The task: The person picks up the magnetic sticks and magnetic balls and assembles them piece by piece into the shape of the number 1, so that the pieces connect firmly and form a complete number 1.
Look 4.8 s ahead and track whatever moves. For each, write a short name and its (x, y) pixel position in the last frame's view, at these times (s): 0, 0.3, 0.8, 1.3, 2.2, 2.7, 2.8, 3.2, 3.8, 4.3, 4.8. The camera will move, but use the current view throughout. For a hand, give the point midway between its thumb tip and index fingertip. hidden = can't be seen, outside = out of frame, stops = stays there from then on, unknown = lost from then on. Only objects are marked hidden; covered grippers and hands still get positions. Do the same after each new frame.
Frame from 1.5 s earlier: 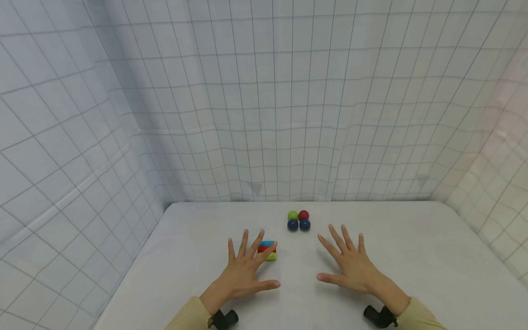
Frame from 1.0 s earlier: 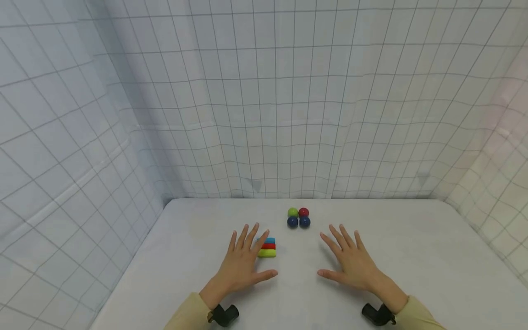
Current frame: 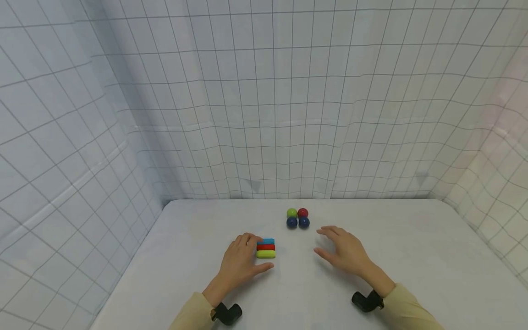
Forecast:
right hand: (308, 241) (304, 237) (300, 231) (298, 227) stops

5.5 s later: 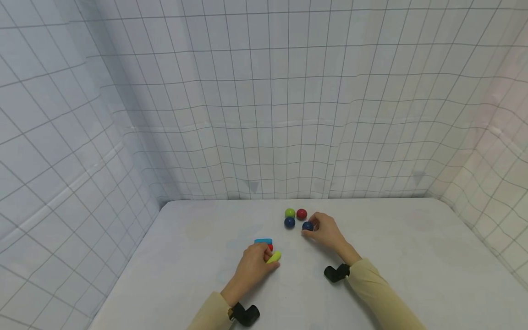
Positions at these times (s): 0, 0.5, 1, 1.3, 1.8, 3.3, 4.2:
yellow magnetic stick: (274, 258) (280, 258) (288, 256) (290, 254) (294, 252) (300, 245) (302, 242)
left hand: (267, 260) (272, 260) (280, 260) (283, 258) (285, 255) (291, 247) (293, 245)

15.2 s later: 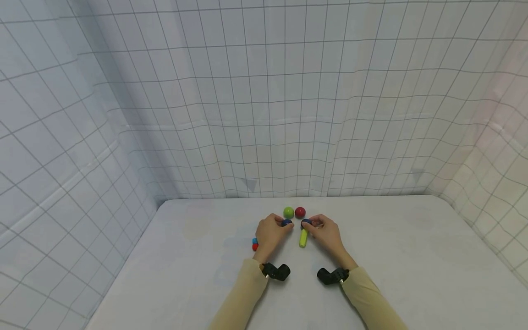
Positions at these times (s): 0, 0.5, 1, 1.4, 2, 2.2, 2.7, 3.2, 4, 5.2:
dark blue magnetic ball: (286, 223) (287, 226) (288, 228) (289, 232) (291, 234) (291, 236) (292, 240) (292, 244) (296, 248) (298, 247)
left hand: (279, 224) (280, 227) (281, 228) (282, 230) (284, 234) (284, 235) (285, 239) (286, 243) (289, 248) (291, 248)

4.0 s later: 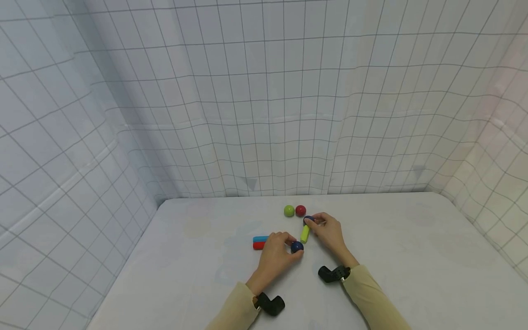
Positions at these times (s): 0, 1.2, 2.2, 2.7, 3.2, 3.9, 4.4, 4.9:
right hand: (300, 220) (300, 220) (300, 220) (300, 220) (301, 219) (301, 220) (304, 224) (303, 235)

